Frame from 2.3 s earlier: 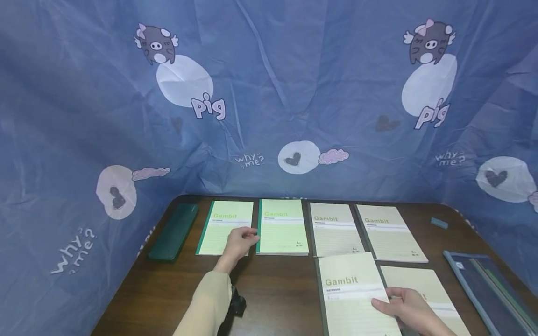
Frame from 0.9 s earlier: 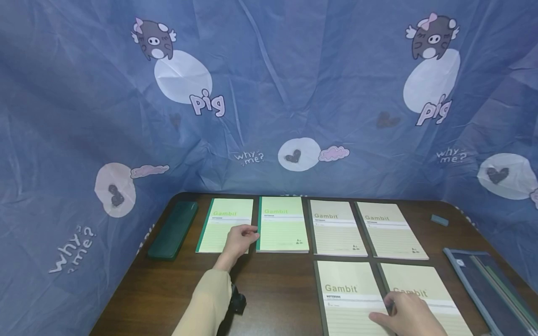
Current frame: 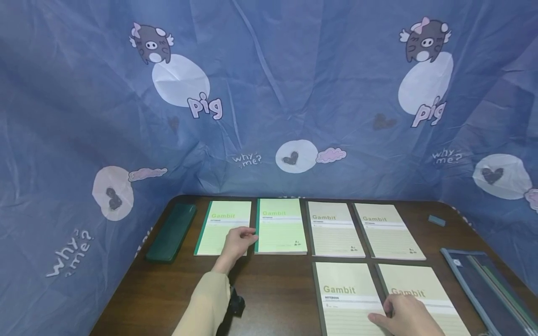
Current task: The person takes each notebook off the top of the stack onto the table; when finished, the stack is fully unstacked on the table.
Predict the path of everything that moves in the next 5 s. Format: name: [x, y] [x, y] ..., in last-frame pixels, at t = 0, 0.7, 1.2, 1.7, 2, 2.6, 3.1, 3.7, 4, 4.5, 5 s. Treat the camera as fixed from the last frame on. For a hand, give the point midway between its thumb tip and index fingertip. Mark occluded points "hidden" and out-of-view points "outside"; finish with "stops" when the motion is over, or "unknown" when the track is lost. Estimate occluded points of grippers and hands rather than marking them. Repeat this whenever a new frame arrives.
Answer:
green Gambit notebook: [281, 225] [281, 225] [281, 225] [281, 225] [281, 225] [281, 225] [281, 225] [282, 225] [283, 226] [284, 229] [289, 253]
right hand: [368, 309] [343, 273] [316, 236] [299, 220] [294, 223] [291, 226] [291, 225] [293, 224] [295, 225] [296, 224] [302, 245]

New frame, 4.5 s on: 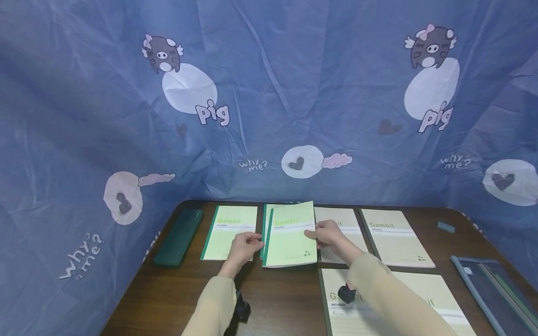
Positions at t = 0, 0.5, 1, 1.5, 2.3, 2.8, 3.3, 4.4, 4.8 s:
green Gambit notebook: [290, 234] [295, 258] [295, 296] [291, 307] [288, 309] stops
right hand: [302, 229] [309, 251] [306, 284] [304, 304] [305, 316] [305, 317] [305, 318] [307, 242] [308, 232]

